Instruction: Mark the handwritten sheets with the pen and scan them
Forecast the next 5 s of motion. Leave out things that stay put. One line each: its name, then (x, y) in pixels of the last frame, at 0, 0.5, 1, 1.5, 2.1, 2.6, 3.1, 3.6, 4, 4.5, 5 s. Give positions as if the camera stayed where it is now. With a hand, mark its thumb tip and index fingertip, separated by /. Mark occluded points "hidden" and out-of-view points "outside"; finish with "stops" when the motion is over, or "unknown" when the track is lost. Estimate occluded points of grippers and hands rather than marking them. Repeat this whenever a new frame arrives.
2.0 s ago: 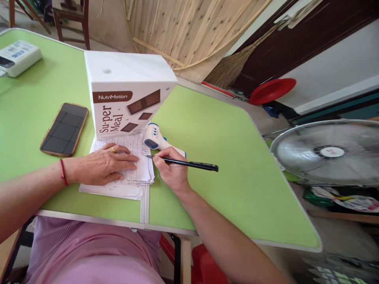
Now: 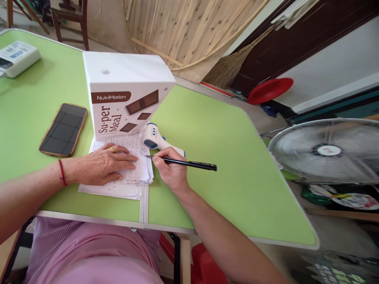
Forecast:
black pen: (183, 163) (182, 163) (182, 162) (198, 164) (132, 172) (131, 178) (133, 176) (133, 171) stops
white NutriMotion Super Meal box: (126, 96) (126, 96) (126, 96) (126, 96) (126, 96) (124, 96) (127, 103) (135, 112) (140, 119) stops
white and blue handheld scanner (infrared thermometer): (159, 140) (159, 140) (159, 140) (159, 140) (159, 140) (159, 140) (159, 140) (165, 147) (202, 160) (156, 173) (155, 176)
left hand: (122, 174)/(135, 171) (122, 174)/(135, 170) (122, 174)/(135, 170) (122, 174)/(134, 169) (113, 136)/(115, 135) (120, 131)/(101, 94) (121, 134)/(106, 109) (123, 141)/(111, 114) (126, 138)/(118, 121) (126, 145)/(119, 122) (127, 147)/(121, 123)
right hand: (155, 156)/(156, 161) (155, 156)/(156, 160) (154, 156)/(156, 160) (167, 154)/(165, 152) (144, 172)/(140, 169) (141, 178)/(139, 177) (141, 178)/(138, 177) (162, 152)/(162, 138) (169, 178)/(166, 158) (143, 189)/(144, 182) (144, 192)/(144, 190)

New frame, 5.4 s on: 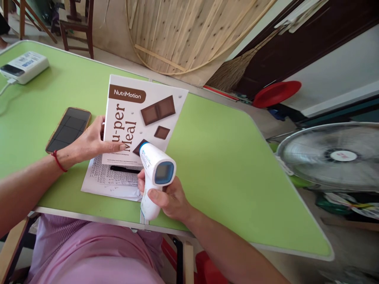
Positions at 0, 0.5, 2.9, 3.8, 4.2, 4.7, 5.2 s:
black pen: (131, 170) (131, 170) (131, 170) (176, 140) (186, 163) (180, 166) (179, 167)
white NutriMotion Super Meal box: (141, 121) (141, 120) hidden (128, 104) stops
white and blue handheld scanner (infrared thermometer): (155, 176) (154, 176) (160, 145) stops
right hand: (145, 191)/(139, 183) (145, 192)/(139, 185) (158, 151)/(162, 142) (158, 161)/(161, 163) (154, 160)/(157, 160) (152, 160)/(153, 164) (152, 161)/(153, 165)

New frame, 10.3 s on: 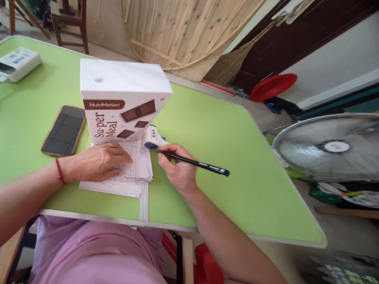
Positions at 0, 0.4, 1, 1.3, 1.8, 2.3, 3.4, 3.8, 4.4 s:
black pen: (191, 161) (166, 141) (125, 174) (125, 166) stops
white NutriMotion Super Meal box: (123, 101) (123, 101) (125, 101) (129, 104) (139, 117) (143, 117) stops
white and blue handheld scanner (infrared thermometer): (156, 140) (156, 140) (156, 140) (159, 142) (162, 169) (148, 172) stops
right hand: (159, 153)/(159, 152) (156, 160)/(152, 150) (147, 168)/(143, 162) (159, 153)/(159, 139) (145, 183)/(146, 174) (134, 189)/(135, 175) (132, 187)/(137, 185) (133, 187)/(137, 184) (133, 187)/(136, 182)

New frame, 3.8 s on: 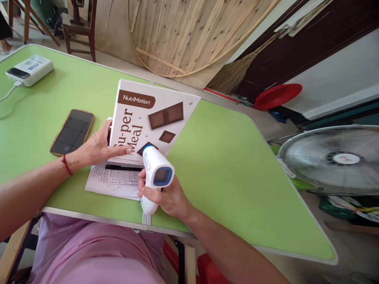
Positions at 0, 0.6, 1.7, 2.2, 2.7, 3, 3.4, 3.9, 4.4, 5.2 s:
black pen: (130, 168) (130, 168) (130, 168) (130, 168) (131, 167) (132, 166) (179, 134) (188, 167) (182, 168) (181, 169)
white NutriMotion Super Meal box: (149, 121) (149, 121) hidden (133, 104) stops
white and blue handheld scanner (infrared thermometer): (155, 175) (154, 175) (172, 148) (160, 147) stops
right hand: (138, 189)/(142, 187) (138, 190)/(140, 184) (160, 161)/(166, 148) (160, 155)/(161, 147) (149, 168)/(146, 166) (147, 169)/(147, 171) (164, 159)/(165, 159) (155, 162)/(157, 163) (154, 163)/(155, 166) (153, 163)/(154, 167)

